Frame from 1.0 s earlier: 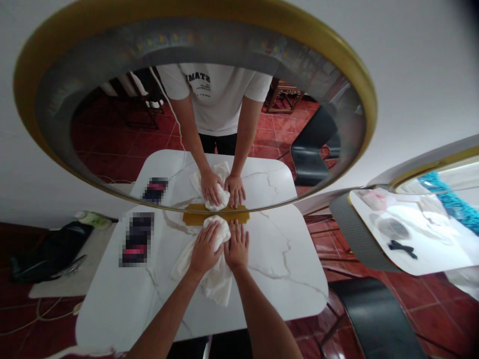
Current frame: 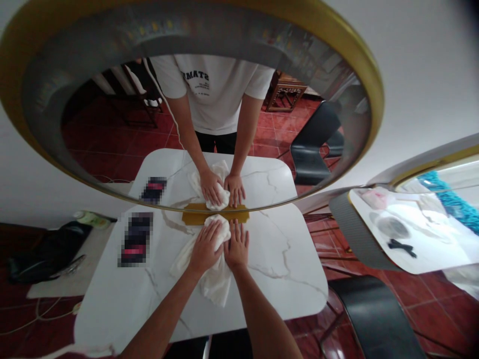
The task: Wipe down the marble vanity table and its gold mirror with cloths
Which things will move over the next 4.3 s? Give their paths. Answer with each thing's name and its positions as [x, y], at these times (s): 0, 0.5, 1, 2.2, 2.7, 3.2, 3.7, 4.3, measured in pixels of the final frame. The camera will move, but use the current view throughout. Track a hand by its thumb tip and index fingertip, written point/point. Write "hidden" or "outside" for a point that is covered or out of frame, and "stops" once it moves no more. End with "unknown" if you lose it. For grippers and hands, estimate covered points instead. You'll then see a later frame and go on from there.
white cloth: [209, 259] [189, 258] [209, 262] [204, 259] [189, 259] [203, 260] [193, 258] [194, 256]
left hand: [220, 243]/[223, 224] [197, 241]/[192, 224] [222, 244]/[225, 225] [214, 242]/[216, 223] [200, 242]/[199, 223] [214, 242]/[214, 223] [204, 241]/[202, 223] [204, 239]/[201, 222]

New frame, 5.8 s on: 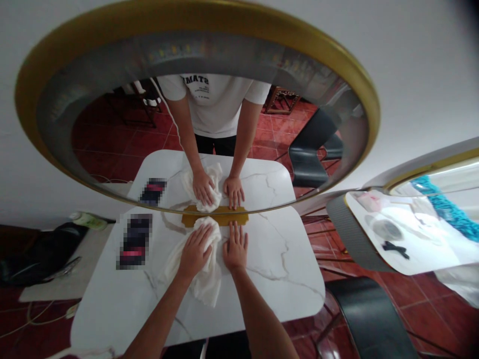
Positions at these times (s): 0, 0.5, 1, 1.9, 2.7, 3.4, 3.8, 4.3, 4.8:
white cloth: [199, 261] [201, 260] [185, 259] [198, 283] [203, 304] [217, 279] [224, 287] [238, 284] [238, 252]
left hand: [210, 244]/[214, 228] [212, 241]/[216, 225] [193, 241]/[191, 225] [182, 284]/[187, 262] [179, 315]/[200, 286] [194, 293]/[211, 267] [203, 310]/[218, 281] [215, 305]/[233, 277] [222, 262]/[232, 241]

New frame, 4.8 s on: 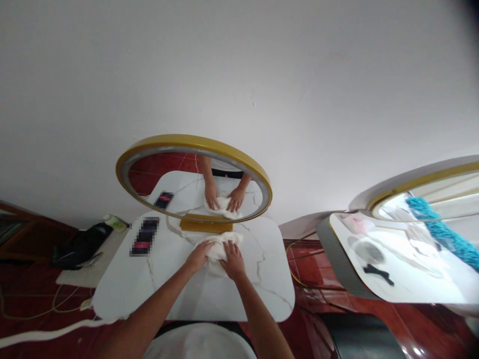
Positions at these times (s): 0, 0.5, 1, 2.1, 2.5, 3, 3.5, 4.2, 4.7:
white cloth: [218, 252] [222, 296] [200, 296] [194, 253] [184, 291] [185, 251] [180, 273] [189, 255] [186, 267]
left hand: [204, 258]/[215, 243] [205, 312]/[219, 288] [184, 309]/[197, 290] [179, 261]/[191, 248] [166, 307]/[182, 284] [170, 258]/[182, 242] [163, 286]/[175, 266] [172, 262]/[183, 244] [171, 278]/[180, 258]
right hand: [223, 261]/[225, 242] [230, 315]/[231, 285] [205, 317]/[208, 285] [197, 266]/[202, 246] [190, 315]/[195, 281] [190, 262]/[194, 243] [185, 290]/[189, 264] [193, 266]/[196, 247] [191, 281]/[194, 258]

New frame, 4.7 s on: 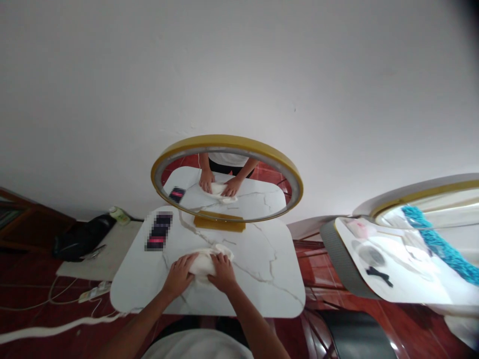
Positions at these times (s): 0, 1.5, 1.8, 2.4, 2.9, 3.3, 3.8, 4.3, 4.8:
white cloth: [204, 263] [201, 288] [200, 283] [203, 243] [198, 293] [204, 256] [202, 260] [202, 277] [204, 244]
left hand: [189, 273]/[198, 254] [183, 299]/[194, 276] [185, 294]/[195, 272] [189, 250]/[198, 235] [182, 304]/[193, 280] [189, 262]/[198, 246] [188, 268]/[196, 251] [186, 286]/[196, 266] [191, 250]/[198, 236]
right hand: [209, 278]/[211, 255] [206, 308]/[209, 275] [207, 302]/[209, 272] [207, 254]/[210, 237] [205, 312]/[207, 283] [208, 269]/[211, 250] [207, 275]/[210, 253] [208, 293]/[209, 267] [208, 255]/[211, 238]

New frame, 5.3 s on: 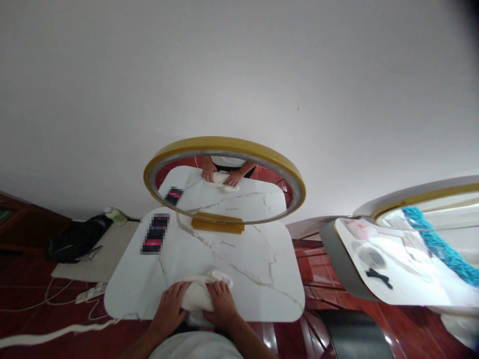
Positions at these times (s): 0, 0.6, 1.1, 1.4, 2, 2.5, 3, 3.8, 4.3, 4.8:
white cloth: [198, 296] [233, 298] [233, 267] [233, 248] [232, 296] [232, 258] [233, 267] [231, 251] [231, 278] [232, 262]
left hand: [181, 309]/[190, 284] [219, 311]/[225, 286] [220, 274]/[226, 257] [220, 253]/[227, 238] [218, 309]/[225, 285] [220, 265]/[226, 250] [218, 279]/[225, 260] [220, 260]/[226, 244] [217, 289]/[224, 268] [219, 271]/[225, 253]
right hand: [204, 316]/[206, 284] [242, 319]/[239, 288] [240, 281]/[239, 260] [240, 258]/[240, 241] [238, 317]/[239, 285] [238, 271]/[239, 251] [239, 285]/[240, 261] [240, 263]/[239, 244] [240, 293]/[239, 269] [241, 275]/[240, 255]

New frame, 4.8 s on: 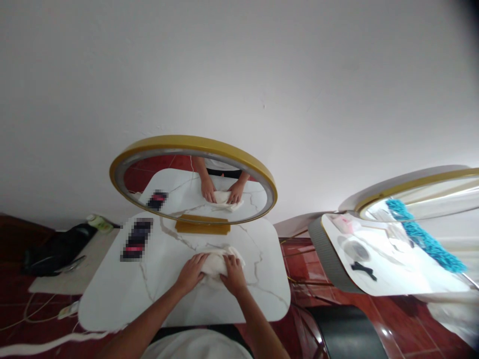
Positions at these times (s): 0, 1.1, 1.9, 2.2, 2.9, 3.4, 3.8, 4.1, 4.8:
white cloth: [216, 264] [215, 280] [216, 280] [214, 296] [213, 267] [215, 288] [216, 251] [215, 283] [216, 252]
left hand: [201, 274]/[209, 255] [200, 292]/[209, 271] [200, 291]/[208, 271] [198, 309]/[207, 285] [197, 277]/[207, 258] [196, 297]/[204, 287] [201, 257]/[210, 247] [195, 297]/[206, 282] [199, 264]/[210, 250]
right hand: [224, 277]/[223, 256] [225, 295]/[224, 270] [225, 296]/[225, 271] [225, 313]/[225, 284] [222, 280]/[224, 258] [231, 305]/[225, 283] [228, 260]/[226, 242] [230, 299]/[226, 276] [229, 262]/[227, 244]

